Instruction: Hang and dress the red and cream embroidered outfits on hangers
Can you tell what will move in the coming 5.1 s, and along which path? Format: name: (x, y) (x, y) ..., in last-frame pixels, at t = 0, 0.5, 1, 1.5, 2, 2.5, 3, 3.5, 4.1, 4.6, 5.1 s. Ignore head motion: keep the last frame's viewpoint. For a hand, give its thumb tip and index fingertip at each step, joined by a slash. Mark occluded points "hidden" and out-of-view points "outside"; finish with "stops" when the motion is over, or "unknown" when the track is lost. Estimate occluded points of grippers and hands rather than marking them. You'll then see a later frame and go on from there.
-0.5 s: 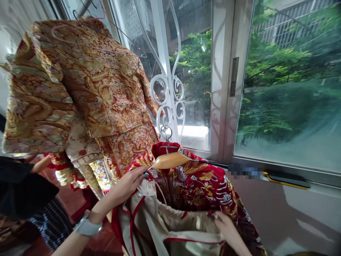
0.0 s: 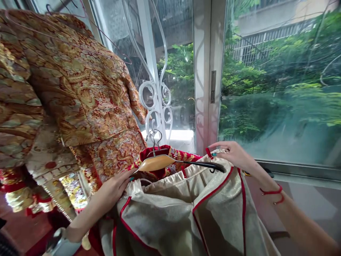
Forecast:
cream embroidered skirt with red trim: (186, 213) (191, 214) (188, 217) (193, 215) (178, 213) (171, 210) (180, 204) (178, 205) (170, 222) (170, 223) (170, 226)
wooden hanger with black arms: (157, 163) (159, 162) (160, 161) (165, 160) (161, 159) (162, 156) (166, 153) (164, 155) (162, 159) (163, 156) (163, 157)
left hand: (130, 179)/(137, 171) (128, 186)/(135, 174) (130, 190)/(136, 180) (135, 193)/(141, 182) (143, 178)/(146, 174) (171, 156)/(169, 154) (175, 154)/(172, 155) (171, 155)/(169, 156) (169, 158)/(165, 159) (169, 156)/(164, 157) (168, 156)/(163, 157)
right hand: (217, 154)/(210, 150) (220, 151)/(209, 148) (219, 135)/(209, 136) (215, 123)/(205, 126) (203, 163)/(201, 159) (203, 164)/(206, 169) (202, 127)/(209, 133) (209, 180)/(207, 166) (235, 200)/(225, 186) (207, 207)/(202, 202) outside/(191, 254)

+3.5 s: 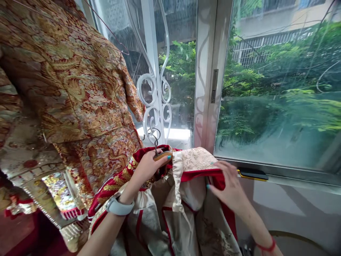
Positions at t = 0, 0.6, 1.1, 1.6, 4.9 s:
cream embroidered skirt with red trim: (173, 210) (163, 226) (163, 226) (164, 229) hidden
wooden hanger with black arms: (161, 156) (158, 160) (159, 157) (159, 157) (154, 166)
right hand: (207, 183)/(206, 169) (232, 204)/(223, 189) (202, 209)/(197, 204) outside (159, 167)/(153, 159)

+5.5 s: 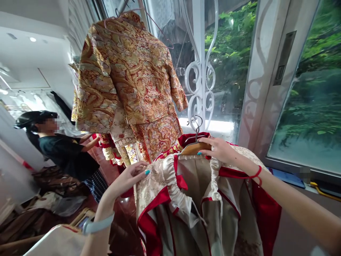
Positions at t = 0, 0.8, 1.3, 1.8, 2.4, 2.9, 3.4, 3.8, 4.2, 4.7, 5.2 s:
cream embroidered skirt with red trim: (202, 210) (203, 210) (204, 212) (202, 213) (204, 211) (202, 206) (201, 195) (191, 192) (186, 200) (201, 204) (209, 195)
left hand: (149, 172)/(150, 168) (167, 172)/(166, 171) (160, 168)/(159, 174) (155, 160)/(154, 171) (164, 162)/(164, 171) (170, 162)/(170, 165) (170, 165)/(170, 169) (165, 159)/(163, 166) (160, 165)/(155, 171) (163, 154)/(161, 160) (166, 137)/(164, 146)
right hand: (199, 151)/(196, 141) (198, 150)/(196, 141) (180, 173)/(171, 165) (165, 165)/(158, 165) (167, 154)/(166, 156) (165, 150)/(157, 150) (237, 174)/(236, 148) (228, 161)/(223, 159) (225, 163)/(220, 155) (235, 164)/(225, 152) (237, 162)/(225, 152)

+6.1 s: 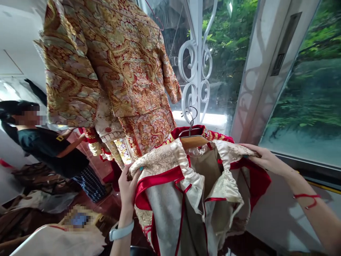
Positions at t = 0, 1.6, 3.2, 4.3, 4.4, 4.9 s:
cream embroidered skirt with red trim: (194, 196) (201, 202) (194, 198) (192, 200) (192, 201) (191, 199)
left hand: (142, 168)/(137, 165) (194, 230)/(187, 211) (188, 235)/(187, 224) (211, 235)/(209, 244) (210, 234)/(208, 243) (211, 230)/(209, 241)
right hand: (244, 154)/(236, 145) (196, 208)/(192, 201) (210, 216)/(211, 216) (219, 234)/(222, 239) (219, 234)/(221, 239) (216, 242)/(217, 237)

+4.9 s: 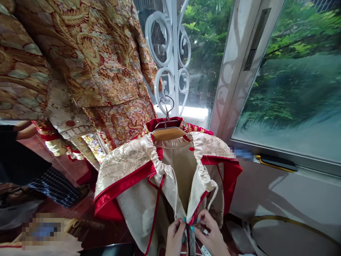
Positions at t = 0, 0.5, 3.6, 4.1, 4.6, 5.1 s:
cream embroidered skirt with red trim: (169, 192) (169, 192) (174, 186) (174, 187) (176, 192) (176, 191)
left hand: (187, 218)/(185, 229) (186, 205)/(181, 219) (112, 164)/(115, 163) (110, 166)/(115, 162) (112, 168)/(117, 166) (109, 166)/(114, 167)
right hand: (191, 229)/(193, 223) (185, 220)/(180, 218) (229, 190)/(232, 181) (234, 166)/(226, 158) (230, 159)/(227, 161) (223, 141)/(223, 134)

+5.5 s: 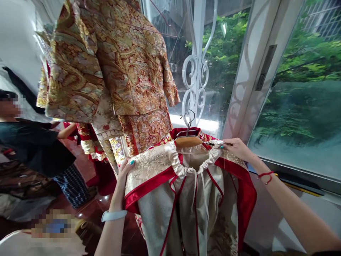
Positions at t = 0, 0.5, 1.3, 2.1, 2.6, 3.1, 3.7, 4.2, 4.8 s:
cream embroidered skirt with red trim: (189, 193) (192, 194) (194, 195) (197, 194) (198, 194) (193, 192) (192, 193) (199, 199) (200, 203)
left hand: (135, 163)/(131, 165) (139, 174)/(132, 171) (147, 242)/(141, 230) (171, 229)/(165, 228) (146, 219)/(136, 211) (127, 234)/(128, 230) (127, 218)/(120, 210) (198, 190)/(201, 195) outside
right hand: (220, 145)/(216, 147) (214, 145)/(210, 140) (196, 211)/(193, 205) unknown

